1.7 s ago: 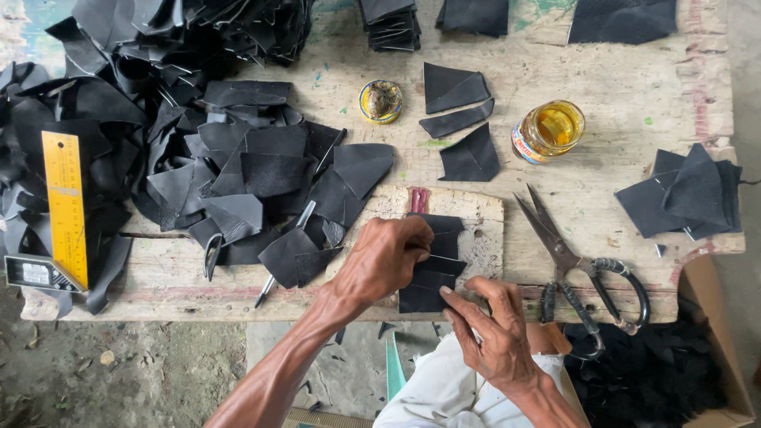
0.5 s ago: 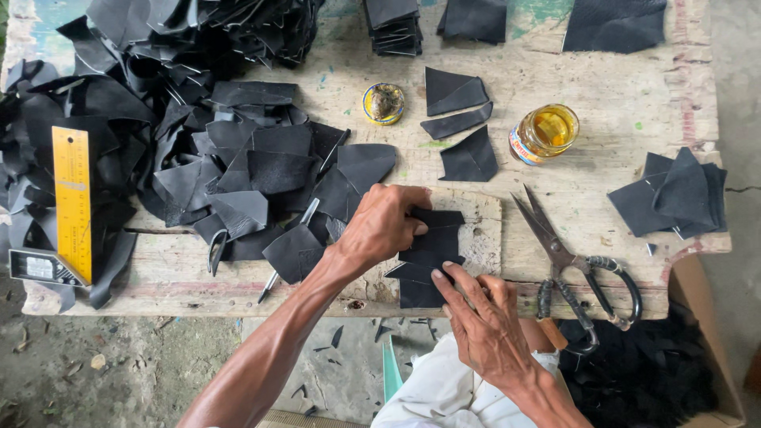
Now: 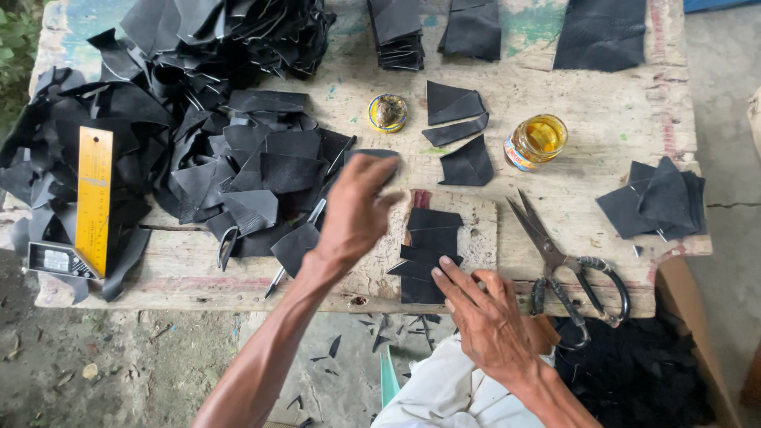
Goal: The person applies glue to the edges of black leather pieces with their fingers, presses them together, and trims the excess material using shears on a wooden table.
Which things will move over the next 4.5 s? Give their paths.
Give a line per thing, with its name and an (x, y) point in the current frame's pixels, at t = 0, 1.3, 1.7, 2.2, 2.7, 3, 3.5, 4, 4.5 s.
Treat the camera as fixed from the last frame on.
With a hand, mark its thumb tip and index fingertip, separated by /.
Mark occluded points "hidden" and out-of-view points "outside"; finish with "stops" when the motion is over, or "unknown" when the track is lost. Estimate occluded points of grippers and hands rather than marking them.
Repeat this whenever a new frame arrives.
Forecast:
squarish black leather piece: (433, 229) (433, 229) (432, 231) (433, 231) (435, 231) (434, 232) (429, 233) (430, 233) (445, 241)
narrow black leather strip: (428, 257) (416, 271) (431, 270) (431, 267) (431, 265) (430, 265) (427, 267) (429, 265) (440, 273)
pointed black leather piece: (420, 283) (435, 292) (441, 291) (439, 290) (441, 289) (441, 288) (438, 291) (440, 290) (434, 301)
left hand: (401, 200)/(399, 165) (428, 305)/(433, 278) (423, 305)/(435, 279) (415, 303)/(433, 278) (428, 306)/(432, 281) (428, 306)/(432, 281) (427, 306)/(430, 283) (422, 309)/(428, 285) (380, 286)/(381, 269)
right hand: (452, 309)/(439, 273) (458, 279)/(447, 264) (457, 238)/(443, 220) (454, 245)/(446, 218) (471, 232)/(465, 204) (464, 234)/(460, 205) (444, 270)/(436, 245) (444, 269)/(438, 246) (459, 253)/(463, 223)

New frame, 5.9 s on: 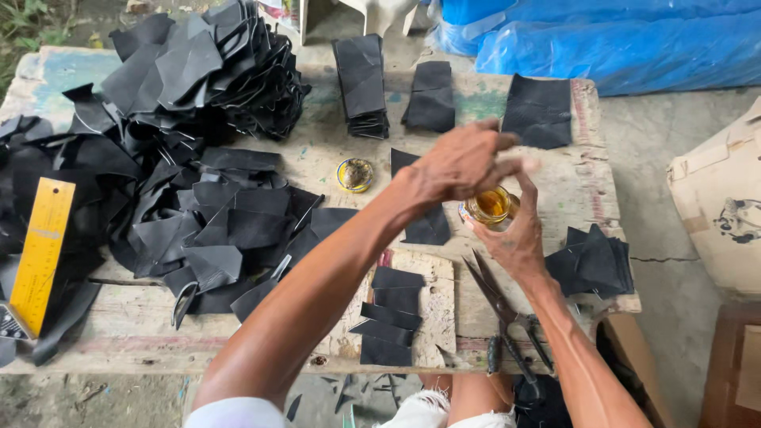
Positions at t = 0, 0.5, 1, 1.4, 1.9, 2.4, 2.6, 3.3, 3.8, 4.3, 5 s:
squarish black leather piece: (397, 289) (397, 289) (400, 277) (391, 256) (392, 286) (415, 317) (419, 319) (403, 314) (419, 326) (413, 322) (407, 309)
glass jar of yellow glue: (489, 208) (492, 199) (492, 199) (492, 199) (492, 199) (496, 200) (499, 202) (534, 214) stops
left hand: (519, 166)/(511, 145) (399, 207)/(410, 199) (390, 272)/(389, 252) (379, 255)/(388, 242) (394, 301)/(396, 273) (423, 325)/(424, 297) (426, 329)/(427, 302) (414, 323)/(416, 287) (433, 335)/(431, 290) (429, 332)/(427, 286) (422, 321)/(417, 275)
right hand: (467, 221)/(517, 165) (529, 226)/(503, 207) (535, 209)/(508, 205) (530, 213)/(503, 209) (518, 223)/(508, 212) (517, 216)/(513, 202) (503, 225)/(511, 204) (535, 236)/(554, 187) (458, 328)/(458, 283) (462, 342)/(455, 298) (448, 363)/(449, 321)

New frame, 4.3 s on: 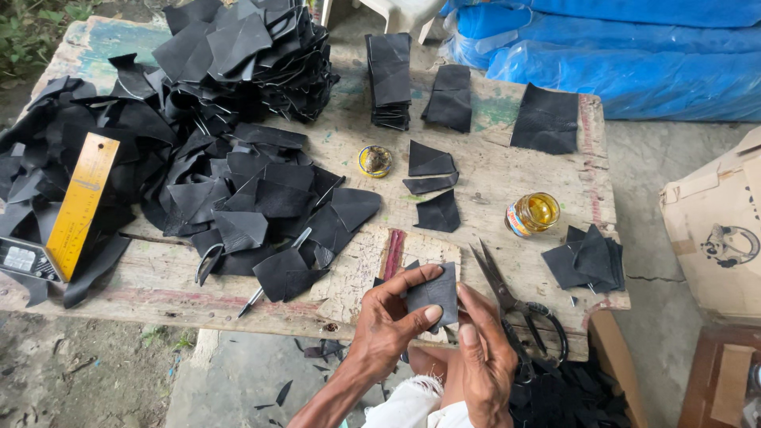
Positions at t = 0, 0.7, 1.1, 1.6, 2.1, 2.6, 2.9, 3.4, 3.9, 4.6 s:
squarish black leather piece: (433, 296) (426, 287) (422, 286) (441, 305) (480, 271) (469, 274) (469, 288) (499, 171) (483, 160) (483, 160)
left hand: (442, 313)/(440, 275) (435, 304)/(429, 265) (432, 303)/(424, 264) (444, 326)/(448, 285) (476, 290)/(485, 254) (466, 289)/(474, 255) (461, 297)/(477, 264) (481, 172)/(500, 165) (442, 158)/(451, 148) (385, 293)/(387, 284)
right hand: (473, 325)/(465, 287) (459, 343)/(461, 306) (479, 347)/(458, 312) (474, 328)/(466, 277) (510, 307)/(508, 255) (501, 320)/(496, 270) (503, 309)/(504, 263) (562, 262)/(536, 226) (571, 241)/(545, 227) (550, 237)/(547, 227)

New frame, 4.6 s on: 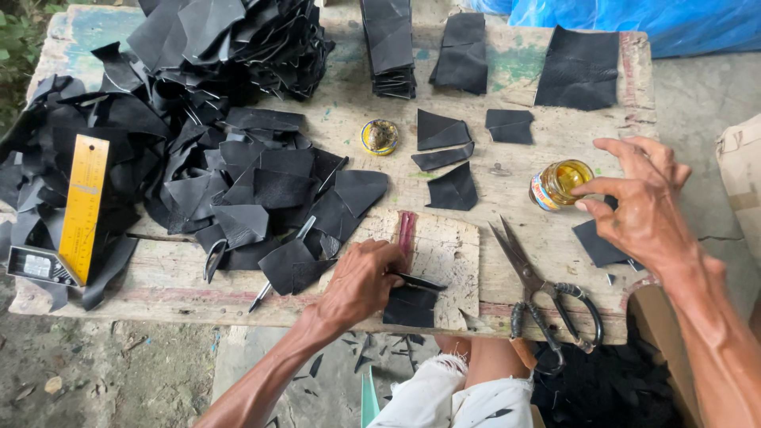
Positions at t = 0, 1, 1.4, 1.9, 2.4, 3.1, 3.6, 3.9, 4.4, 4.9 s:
narrow black leather strip: (416, 282) (433, 313) (445, 326) (440, 313) (442, 318) (450, 327) (456, 338) (443, 321) (432, 309) (434, 293)
left hand: (398, 280)/(400, 270) (435, 341)/(429, 283) (438, 358)/(442, 293) (434, 345)/(434, 282) (434, 350)/(438, 287) (440, 358)/(446, 294) (444, 373)/(455, 306) (434, 352)/(438, 291) (428, 317)/(412, 267) (424, 311)/(413, 277)
right hand: (582, 211)/(578, 200) (475, 324)/(478, 283) (466, 335)/(463, 290) (455, 366)/(451, 322) (461, 365)/(455, 324) (470, 348)/(465, 303) (476, 344)/(472, 292) (463, 392)/(452, 339) (591, 228)/(578, 211) (603, 202)/(575, 193)

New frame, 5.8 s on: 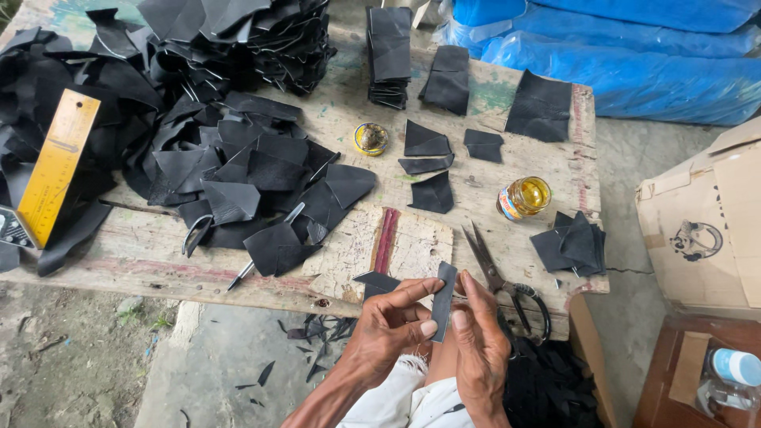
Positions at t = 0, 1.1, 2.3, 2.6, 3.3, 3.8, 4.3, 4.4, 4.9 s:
narrow black leather strip: (442, 302) (431, 289) (505, 178) (488, 168) stops
pointed black leather piece: (378, 284) (378, 284) (378, 284) (378, 284) (392, 301) (404, 334) (410, 351) stops
glass jar of yellow glue: (523, 199) (523, 199) (541, 244) (527, 239) stops
left hand: (437, 329)/(441, 286) (427, 318)/(425, 275) (487, 164)/(500, 144) (452, 141)/(453, 131) (381, 310)/(370, 283) (395, 335)/(382, 281) (422, 373)/(417, 318) stops
right hand: (463, 312)/(465, 277) (449, 355)/(447, 320) (524, 254)/(584, 209) (550, 269)/(544, 251) (534, 264)/(534, 250) (542, 267)/(559, 248) (452, 364)/(456, 322) (448, 364)/(453, 324) (445, 363)/(449, 319)

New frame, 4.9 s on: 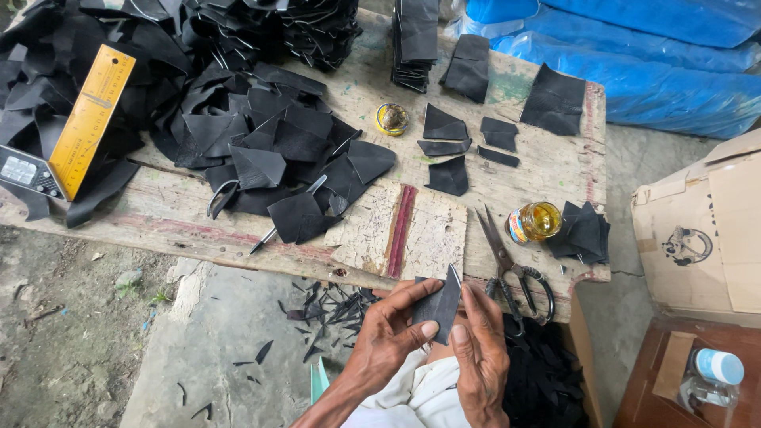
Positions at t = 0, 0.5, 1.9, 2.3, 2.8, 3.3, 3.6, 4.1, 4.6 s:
pointed black leather piece: (436, 308) (435, 308) (426, 293) (436, 304) (433, 298) (497, 207) (506, 189) (510, 185) (518, 183)
glass jar of yellow glue: (533, 222) (533, 222) (533, 222) (533, 222) (533, 222) (533, 222) (550, 232) (554, 231) (555, 226)
left hand: (439, 331)/(439, 287) (440, 330)/(438, 286) (430, 311)/(424, 273) (434, 325)/(434, 286) (431, 317)/(425, 280) (482, 216)/(476, 201) (497, 212)/(485, 186) (516, 193)/(497, 174) (300, 163)/(308, 168)
right hand: (462, 329)/(466, 290) (460, 338)/(466, 296) (445, 368)/(444, 331) (459, 326)/(461, 283) (449, 355)/(448, 308) (557, 279)/(603, 252) (532, 237)/(592, 206) (533, 235)/(591, 207) (490, 318)/(498, 301)

